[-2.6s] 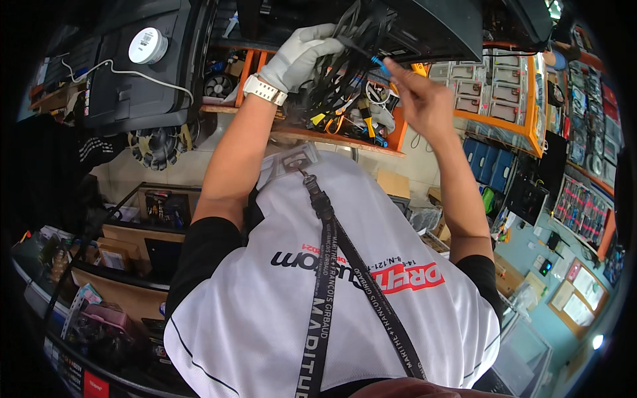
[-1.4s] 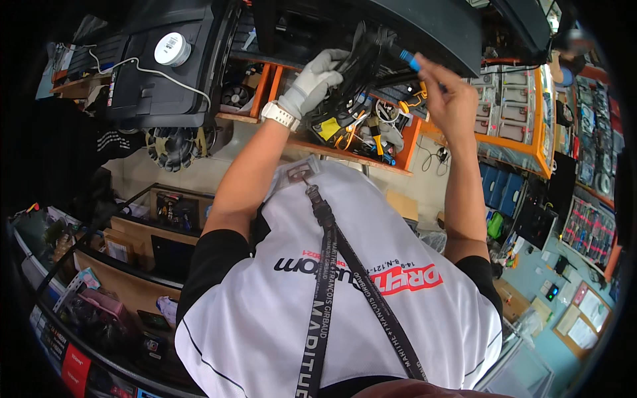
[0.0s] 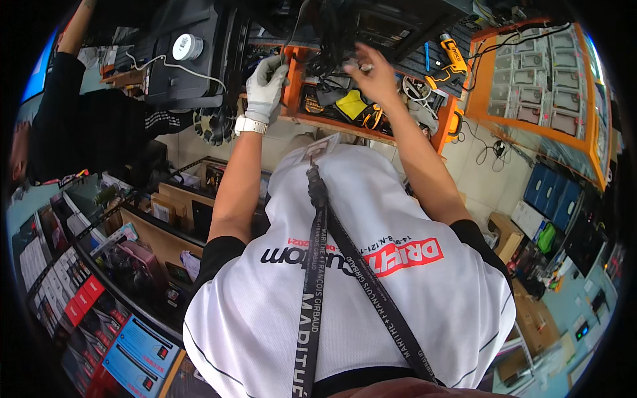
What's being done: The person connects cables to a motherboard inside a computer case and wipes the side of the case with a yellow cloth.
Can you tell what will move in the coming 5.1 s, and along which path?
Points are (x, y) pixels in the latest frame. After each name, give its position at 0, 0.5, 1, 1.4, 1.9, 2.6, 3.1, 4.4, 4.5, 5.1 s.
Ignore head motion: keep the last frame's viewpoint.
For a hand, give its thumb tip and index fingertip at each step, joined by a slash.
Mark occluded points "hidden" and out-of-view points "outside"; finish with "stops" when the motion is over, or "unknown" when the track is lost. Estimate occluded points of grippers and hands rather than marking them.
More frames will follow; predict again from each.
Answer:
flat black ribbon cable: (296, 30) (287, 43) (310, 55) (336, 55) (348, 85) (333, 51) (338, 61) (323, 77) (318, 74) (312, 68)
left hand: (289, 64)/(287, 55) (271, 73)/(279, 71) (288, 69)/(300, 62) (333, 65)/(333, 66) (348, 67)/(353, 67) (336, 59)/(333, 63) (334, 51)/(336, 54) (325, 92)/(329, 87) (323, 83)/(321, 77) (326, 86)/(324, 79)
right hand: (353, 66)/(361, 48) (279, 62)/(282, 53) (288, 81)/(296, 83) (317, 95)/(323, 97) (364, 102)/(331, 107) (343, 99)/(348, 101) (333, 102)/(329, 97) (332, 108)/(330, 97) (326, 102)/(328, 97) (330, 107)/(332, 108)

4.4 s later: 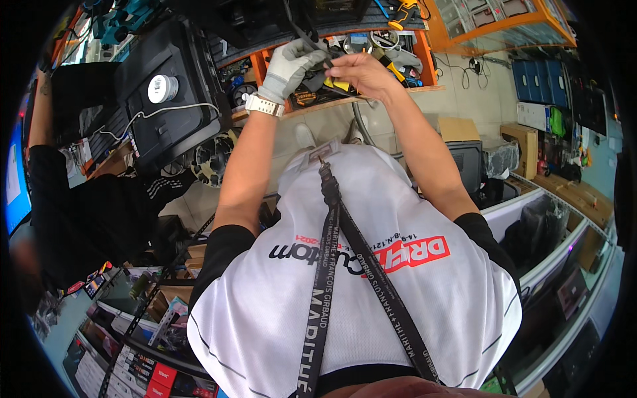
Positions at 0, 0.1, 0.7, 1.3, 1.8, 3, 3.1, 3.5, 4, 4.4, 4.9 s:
bundle of black power cables: (296, 28) (296, 28) (296, 28) (296, 28) (296, 28) (296, 28) (296, 28) (306, 23) (351, 41) (349, 30) (310, 18)
flat black ribbon cable: (314, 46) (306, 48) (299, 43) (311, 50) (278, 60) (273, 67) (277, 64) (269, 40) (270, 54) (297, 51) (268, 57)
left hand: (323, 55)/(324, 52) (315, 52)/(309, 50) (320, 52)/(315, 48) (322, 61)/(317, 58) (297, 68)/(296, 66) (271, 74)/(274, 71) (273, 69)/(276, 67) (245, 56)/(247, 55) (253, 67)/(250, 65) (284, 63)/(281, 58) (230, 83)/(234, 76)
right hand: (335, 68)/(328, 62) (326, 67)/(325, 63) (332, 71)/(334, 72) (323, 72)/(326, 78) (304, 80)/(310, 80) (280, 89)/(285, 89) (280, 87)/(285, 87) (304, 39)/(335, 15) (363, 46)/(358, 39) (367, 56)/(361, 49) (310, 33)/(318, 14)

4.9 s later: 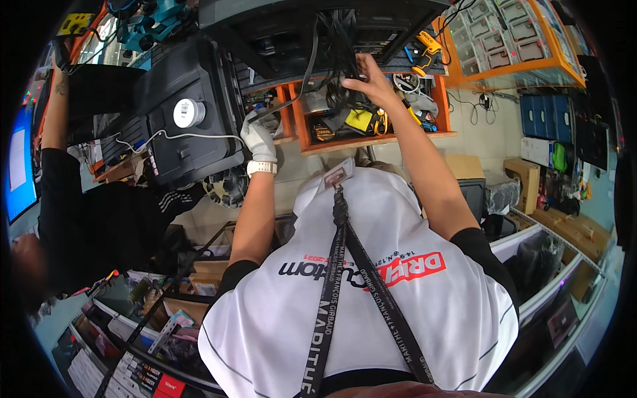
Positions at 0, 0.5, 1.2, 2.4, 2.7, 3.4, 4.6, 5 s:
bundle of black power cables: (343, 65) (351, 85) (343, 84) (335, 83) (346, 83) (329, 87) (346, 79) (334, 52)
left hand: (258, 118)/(262, 112) (277, 102)/(281, 92) (334, 79)/(355, 80) (344, 85)/(348, 73) (358, 72)/(363, 69) (314, 77)/(340, 83) (347, 89)/(346, 86) (368, 51)/(362, 49)
right hand: (344, 83)/(351, 60) (351, 102)/(345, 101) (374, 84)/(367, 80) (378, 89)/(384, 89) (380, 86)/(380, 83) (384, 80)/(382, 65) (404, 109)/(407, 116) (409, 82)/(413, 79)

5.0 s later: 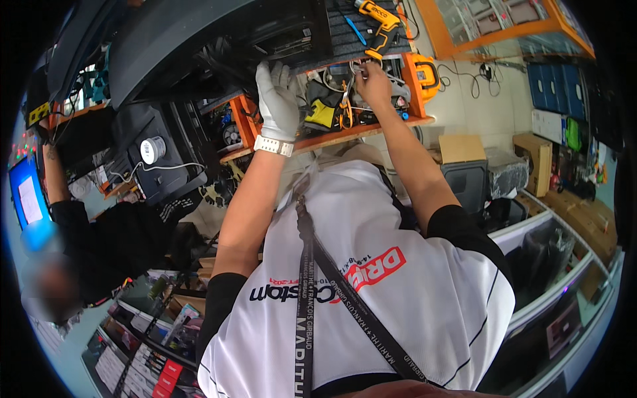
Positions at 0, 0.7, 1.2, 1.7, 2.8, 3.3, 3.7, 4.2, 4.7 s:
bundle of black power cables: (244, 72) (237, 71) (238, 70) (239, 66) (225, 65) (224, 90) (221, 92) (214, 92) (218, 81)
gray vacuum hose with black nozzle: (419, 136) (419, 136) (419, 136) (419, 136) (419, 136) (409, 118) (385, 115) (398, 92) (400, 84)
left hand: (261, 69)/(272, 60) (265, 53)/(267, 53) (263, 56)/(266, 57) (264, 57)/(267, 57) (277, 52)/(271, 47) (246, 59)/(237, 51) (241, 61)/(230, 54) (267, 68)/(261, 59) (275, 68)/(277, 56)
right hand: (359, 73)/(365, 68) (346, 74)/(346, 77) (301, 83)/(305, 88) (303, 81)/(308, 87) (410, 153)/(409, 155) (397, 109)/(400, 104) (389, 119)/(394, 112) (410, 90)/(407, 75) (406, 92)/(412, 78)

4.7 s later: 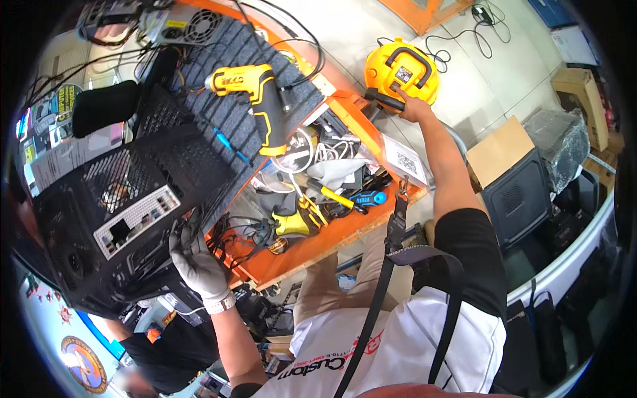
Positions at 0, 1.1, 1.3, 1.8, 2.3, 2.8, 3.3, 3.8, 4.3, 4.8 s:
bundle of black power cables: (164, 257) (177, 227) (212, 253) stops
flat black ribbon cable: hidden (161, 264) (165, 269) (173, 289) (195, 306) (211, 331) (211, 331) (216, 331) stops
gray vacuum hose with black nozzle: (390, 101) (194, 251) (207, 258) (179, 259) (186, 262) (211, 280) (274, 304) (265, 301) (269, 297) (282, 315)
left hand: (176, 254)/(177, 228) (178, 273)/(153, 256) (180, 283)/(156, 258) (186, 301)/(167, 279) (217, 324)/(224, 315) (228, 344)/(239, 338) (242, 353)/(251, 347) stops
right hand: (398, 114)/(397, 89) (191, 309)/(160, 298) (198, 312)/(165, 309) (192, 305)/(160, 299) (195, 297)/(167, 290) (226, 332)/(198, 322) (245, 348)/(218, 337) (240, 350)/(215, 333) (247, 352)/(218, 336) (252, 370)/(226, 360)

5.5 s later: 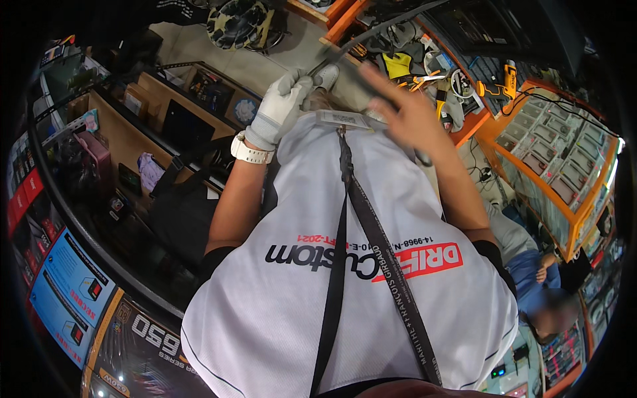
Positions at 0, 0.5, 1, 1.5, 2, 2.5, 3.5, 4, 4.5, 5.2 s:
flat black ribbon cable: (360, 38) (359, 37) (375, 27) (364, 29) (369, 25) (367, 11) (354, 21) (339, 45) (399, 11) (368, 17)
gray vacuum hose with black nozzle: (376, 90) (357, 99) (397, 65) (431, 48) (464, 22) (475, 15) (427, 40) (376, 35) (360, 24) (417, 17)
left hand: (310, 80)/(316, 84) (308, 84)/(320, 78) (307, 83)/(319, 75) (298, 79)/(311, 72) (289, 76)/(300, 82) (302, 58)/(305, 71) (281, 54)/(271, 70) (296, 64)/(278, 87) (334, 50)/(336, 28) (322, 46)/(328, 57)
right hand: (381, 95)/(379, 61) (375, 113)/(362, 76) (405, 86)/(402, 52) (431, 65)/(434, 31) (452, 48)/(464, 15) (466, 43)/(486, 18) (427, 60)/(437, 27) (366, 61)/(377, 31) (347, 42)/(362, 39) (418, 26)/(419, 27)

